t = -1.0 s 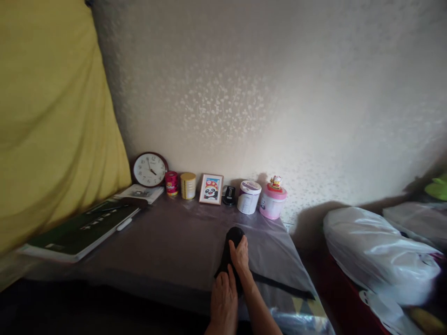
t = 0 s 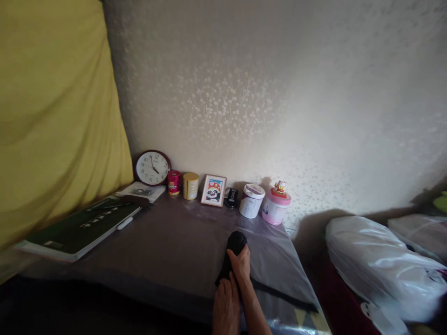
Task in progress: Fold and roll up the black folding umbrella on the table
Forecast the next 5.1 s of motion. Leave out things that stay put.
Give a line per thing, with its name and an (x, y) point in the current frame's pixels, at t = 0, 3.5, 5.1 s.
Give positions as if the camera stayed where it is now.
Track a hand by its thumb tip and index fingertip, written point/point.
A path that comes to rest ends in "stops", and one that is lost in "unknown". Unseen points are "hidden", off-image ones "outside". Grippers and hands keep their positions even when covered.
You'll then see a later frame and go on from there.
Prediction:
black folding umbrella: (233, 261) (242, 274) (245, 279)
left hand: (228, 294)/(231, 275) outside/(233, 296) (247, 332)/(234, 285)
right hand: (231, 249)/(243, 242) (241, 256)/(253, 246) (244, 257)/(246, 256)

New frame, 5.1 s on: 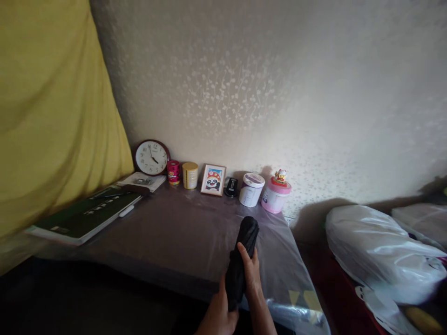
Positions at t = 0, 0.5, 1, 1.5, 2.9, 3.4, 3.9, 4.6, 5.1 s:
black folding umbrella: (240, 262) (240, 258) (239, 261) (239, 259) (236, 255) (234, 256) (234, 257) (232, 257) (231, 259)

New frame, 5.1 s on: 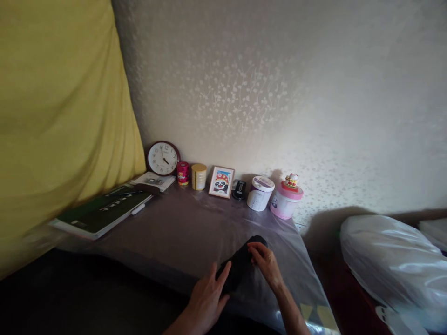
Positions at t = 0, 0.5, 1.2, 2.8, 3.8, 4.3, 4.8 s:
black folding umbrella: (239, 265) (240, 263) (241, 264) (234, 255) (250, 251) (248, 256) (255, 263)
left hand: (221, 295)/(229, 263) (220, 299)/(235, 267) (212, 292)/(230, 264) (211, 264)/(214, 242) (224, 281)/(217, 287) (234, 287)/(233, 276) (226, 285)/(233, 265)
right hand: (249, 247)/(246, 245) (241, 256)/(232, 251) (269, 265)/(265, 263) (283, 285)/(276, 281) unknown

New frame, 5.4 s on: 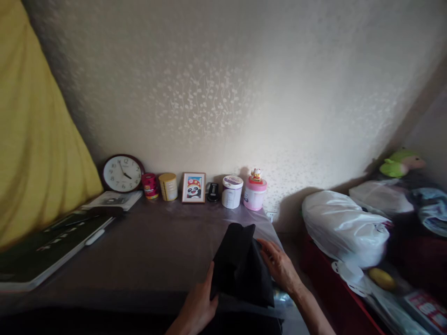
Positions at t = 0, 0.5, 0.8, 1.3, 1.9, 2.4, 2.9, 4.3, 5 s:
left hand: (217, 294)/(212, 262) (212, 302)/(213, 266) (213, 309)/(219, 272) (225, 300)/(230, 273) (214, 301)/(229, 268) (215, 302)/(223, 267) (217, 294)/(222, 265) (219, 291)/(220, 272) (220, 296)/(227, 266)
right hand: (264, 252)/(256, 241) (242, 237)/(235, 234) (224, 239)/(218, 240) (220, 244)/(218, 245) (224, 251)/(220, 253) (238, 228)/(235, 232) (263, 260)/(264, 260) (224, 239)/(225, 235) (224, 254)/(217, 255)

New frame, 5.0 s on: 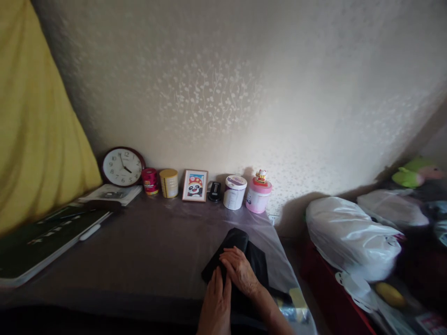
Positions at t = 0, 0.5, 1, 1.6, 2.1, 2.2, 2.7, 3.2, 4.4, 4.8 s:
left hand: (219, 306)/(227, 273) (217, 323)/(227, 273) (214, 316)/(226, 272) (214, 321)/(223, 273) (222, 319)/(225, 271) (221, 318)/(225, 272) (224, 303)/(230, 282) (219, 298)/(227, 269) (212, 305)/(218, 266) (213, 307)/(218, 266)
right hand: (225, 260)/(217, 261) (230, 234)/(226, 237) (269, 254)/(266, 254) (253, 251)/(252, 251) (229, 237)/(230, 235) (228, 238)/(230, 234) (222, 245)/(219, 243) (227, 259)/(221, 256) (265, 254)/(261, 262) (259, 251)/(258, 257)

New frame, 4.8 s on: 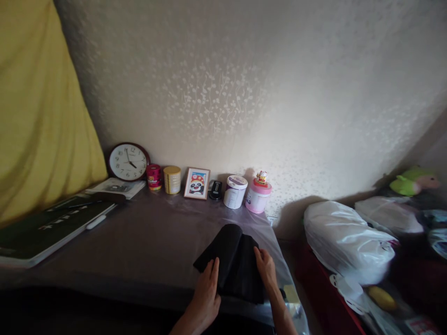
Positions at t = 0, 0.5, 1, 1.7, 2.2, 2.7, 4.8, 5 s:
black folding umbrella: (228, 264) (227, 264) (224, 261) (223, 262) (222, 259) (221, 260) (236, 265) (237, 266)
left hand: (210, 297)/(216, 260) (210, 298)/(217, 261) (211, 301)/(218, 266) (224, 284)/(233, 268) (213, 284)/(224, 261) (205, 299)/(219, 261) (209, 294)/(215, 256) (211, 294)/(217, 257)
right hand: (256, 248)/(255, 254) (252, 236)/(247, 242) (230, 226)/(229, 227) (220, 235)/(216, 236) (221, 252)/(214, 250) (229, 226)/(224, 226) (268, 257)/(261, 255) (264, 255)/(258, 257)

